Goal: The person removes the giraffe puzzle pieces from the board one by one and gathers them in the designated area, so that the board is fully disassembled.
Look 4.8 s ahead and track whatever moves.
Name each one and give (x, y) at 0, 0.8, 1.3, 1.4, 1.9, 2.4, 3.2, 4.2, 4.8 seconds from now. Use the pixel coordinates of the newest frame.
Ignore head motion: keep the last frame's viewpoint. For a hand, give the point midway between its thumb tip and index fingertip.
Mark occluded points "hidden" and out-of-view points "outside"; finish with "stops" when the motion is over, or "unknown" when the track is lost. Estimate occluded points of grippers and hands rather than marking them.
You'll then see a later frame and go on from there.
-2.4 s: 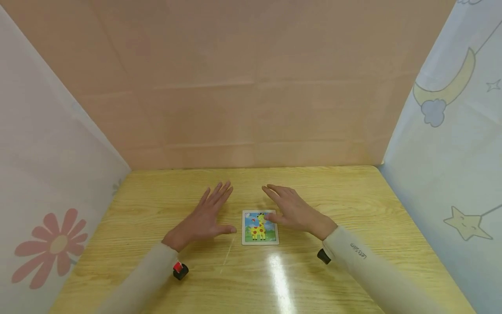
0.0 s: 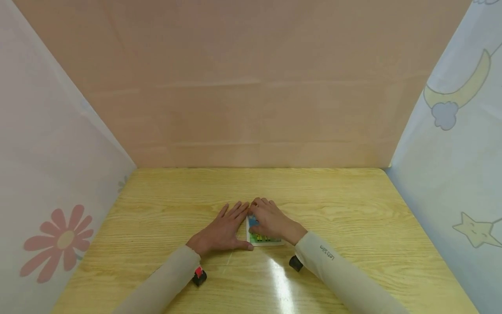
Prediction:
blue puzzle piece with white cloud: (253, 219) (253, 216) (254, 216) (254, 216) (259, 211) (281, 203) (295, 200) stops
right hand: (251, 225) (253, 219) (251, 221) (251, 221) (260, 215) (283, 205) (298, 201) (297, 201) (295, 198)

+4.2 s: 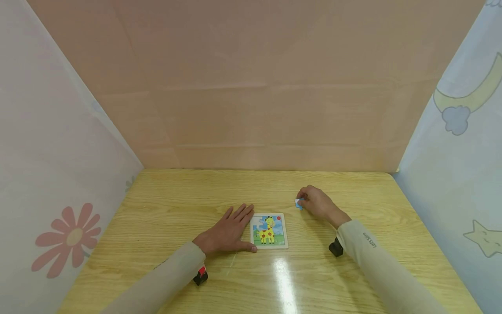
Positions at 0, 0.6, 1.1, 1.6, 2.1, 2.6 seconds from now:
right hand: (302, 204) (300, 201) (278, 219) (269, 226) stops

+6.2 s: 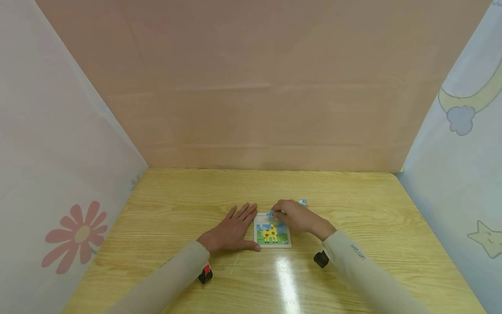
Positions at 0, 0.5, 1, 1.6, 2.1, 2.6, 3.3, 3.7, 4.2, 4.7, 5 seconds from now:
puzzle piece with giraffe head: (274, 215) (297, 206) (316, 203) stops
right hand: (277, 218) (302, 208) (321, 205) (323, 205) (320, 204) (311, 198) (288, 220) (284, 222) stops

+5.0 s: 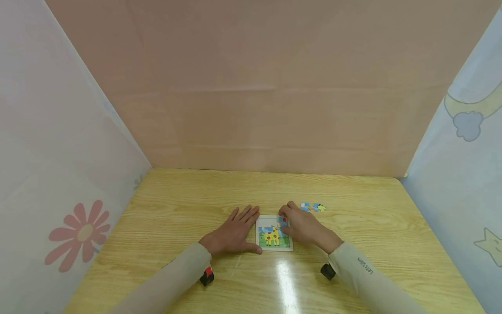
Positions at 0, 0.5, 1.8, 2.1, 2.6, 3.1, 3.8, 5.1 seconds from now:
blue puzzle piece with red sun: (283, 222) (284, 219) (329, 205) (332, 207) stops
right hand: (286, 226) (284, 225) (333, 208) (339, 209) (338, 209) (333, 207) (302, 213) (267, 231)

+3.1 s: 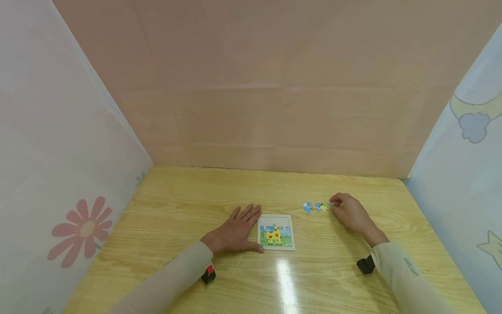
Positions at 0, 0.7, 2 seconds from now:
right hand: (335, 207) (304, 213) (269, 230)

